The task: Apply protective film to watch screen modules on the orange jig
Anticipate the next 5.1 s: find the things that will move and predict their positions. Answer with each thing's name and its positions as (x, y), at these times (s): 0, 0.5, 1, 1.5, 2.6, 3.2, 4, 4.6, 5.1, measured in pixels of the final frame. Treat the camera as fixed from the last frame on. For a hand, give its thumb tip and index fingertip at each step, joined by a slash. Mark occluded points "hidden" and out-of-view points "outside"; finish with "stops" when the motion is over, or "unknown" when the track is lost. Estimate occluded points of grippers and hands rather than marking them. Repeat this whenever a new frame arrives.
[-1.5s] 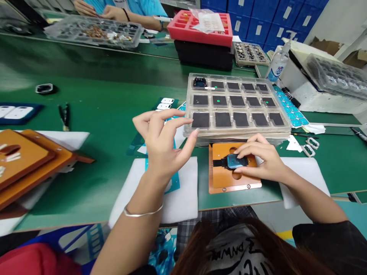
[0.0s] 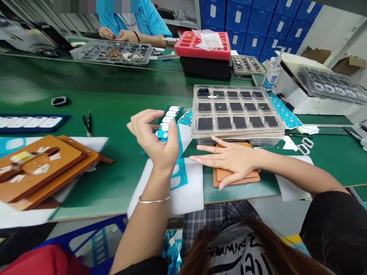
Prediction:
black watch screen module: (237, 158) (237, 159) (236, 147) (231, 151) (235, 147) (242, 141) (251, 134) (182, 114) (140, 131)
black and white film piece: hidden hidden hidden (227, 154) (236, 165) (260, 155) hidden hidden hidden
left hand: (174, 120)/(166, 115) (176, 123)/(171, 118) (232, 168)/(230, 141) (230, 176)/(225, 140) (229, 176)/(231, 145) (229, 177)/(225, 145) (222, 167)/(220, 151) (175, 123)/(164, 123) (151, 134)/(144, 131)
right hand: (216, 189)/(190, 163) (232, 168)/(227, 151) (237, 159)/(237, 145) (235, 154)/(231, 140) (240, 159)/(242, 169) (262, 151)/(259, 154) (251, 145)/(245, 147) (239, 165)/(234, 167) (239, 170)/(234, 174)

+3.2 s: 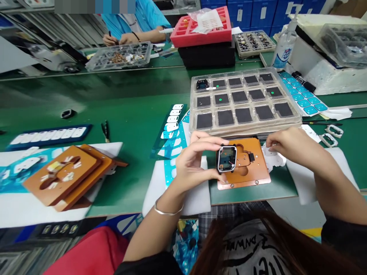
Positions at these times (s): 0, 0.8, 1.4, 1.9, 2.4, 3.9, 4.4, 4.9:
black watch screen module: (227, 159) (226, 156) (163, 118) (146, 133) (123, 106) stops
blue film carrier strip: (173, 162) (173, 162) (173, 162) (173, 162) (177, 165) (162, 144) (162, 144) (218, 189)
left hand: (230, 186)/(222, 149) (220, 175)/(218, 155) (167, 126)/(158, 125) (157, 135)/(151, 133) (180, 129)/(165, 126) (148, 108)/(145, 111) (149, 119)/(143, 110) (246, 218)/(213, 186)
right hand: (274, 146)/(271, 149) (258, 144)/(251, 146) (243, 170)/(237, 173) (244, 175)/(238, 179) (242, 175)/(238, 178) (248, 172)/(230, 177) (245, 171)/(229, 176) (249, 190)/(248, 169)

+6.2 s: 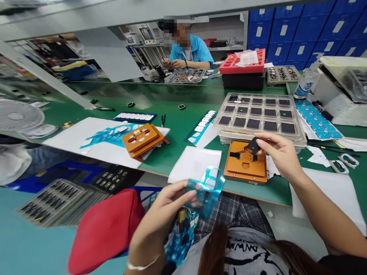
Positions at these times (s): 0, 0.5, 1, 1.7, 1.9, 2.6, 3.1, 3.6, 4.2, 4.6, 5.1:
black watch screen module: (233, 98) (233, 98) (233, 98) (233, 98) (233, 98) (233, 95) (250, 145) (244, 152) (245, 155) (246, 157) hidden
black and white film piece: (254, 146) (246, 153) (245, 157) (244, 158) (243, 158) (252, 155) hidden hidden hidden hidden hidden
right hand: (256, 142)/(253, 137) (249, 151)/(246, 150) (247, 153)/(246, 156) (245, 156)/(243, 157) (244, 156)/(243, 159) (251, 144)/(251, 146) (256, 151)/(257, 145) (243, 161)/(244, 145) (245, 161)/(245, 152) (246, 163)/(244, 151) (230, 174)/(214, 152)

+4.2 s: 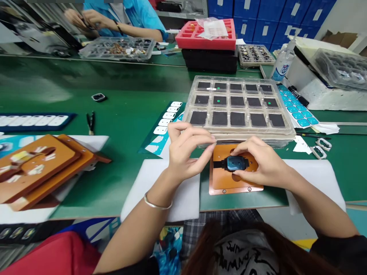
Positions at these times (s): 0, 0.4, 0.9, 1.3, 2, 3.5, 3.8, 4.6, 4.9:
black watch screen module: (236, 163) (236, 164) hidden hidden (238, 164) (228, 179) (224, 182) (219, 182) (206, 174)
black and white film piece: hidden hidden hidden hidden hidden (227, 174) (228, 178) (242, 183) (269, 147)
left hand: (214, 142)/(214, 145) (213, 141)/(216, 143) (167, 116)/(175, 116) (172, 114)/(178, 117) (223, 167)/(221, 148) (237, 209)/(235, 158) (237, 211)/(238, 160) (234, 214)/(238, 158) (201, 210)/(217, 143)
right hand: (237, 170)/(235, 158) (237, 171)/(233, 157) (219, 190)/(192, 168) (216, 186)/(193, 169) (236, 171)/(237, 157) (236, 167)/(229, 167) (234, 175)/(231, 176) (238, 188)/(245, 187) (269, 149)/(273, 139)

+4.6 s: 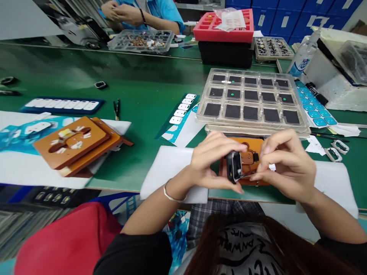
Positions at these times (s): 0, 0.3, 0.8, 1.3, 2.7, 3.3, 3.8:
black watch screen module: (234, 166) (225, 156) (234, 158) (243, 169) (148, 112) (125, 82) (125, 82)
black and white film piece: (252, 173) (281, 143) hidden hidden hidden hidden hidden
clear tray with black pads: (251, 97) (251, 97) (251, 97) (251, 97) (251, 97) (251, 97) (262, 99)
left hand: (243, 200)/(251, 148) (216, 189)/(233, 131) (221, 168)/(222, 151) (230, 171)/(230, 162) (160, 111)/(150, 110) (172, 95)/(182, 102) (209, 97)/(204, 90)
right hand: (249, 176)/(256, 177) (282, 144)/(287, 134) (269, 143)/(263, 145) (248, 162)/(246, 160) (260, 160)/(259, 166) (270, 130)/(269, 122) (282, 126)/(274, 129)

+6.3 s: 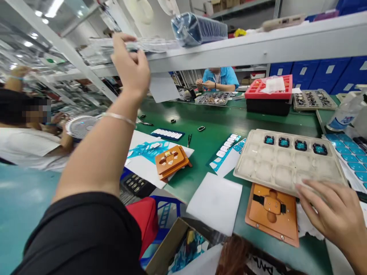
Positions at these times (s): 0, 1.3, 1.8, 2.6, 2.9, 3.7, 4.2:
black and white film piece: hidden (273, 187) (294, 200) (278, 200) (272, 204) (277, 208) (277, 209)
blue strip with white film pieces: (225, 150) (271, 179) (294, 186) (229, 145) (229, 149) (231, 164) (231, 164)
left hand: (145, 55)/(137, 44) (268, 190)/(269, 162) (282, 208)/(296, 184) (225, 154)/(215, 141) unknown
right hand: (301, 195)/(298, 191) (281, 213)/(285, 206) (292, 206)/(302, 202) (278, 200)/(274, 192) (271, 201)/(267, 197) (338, 150)/(333, 148) (314, 147)/(316, 144)

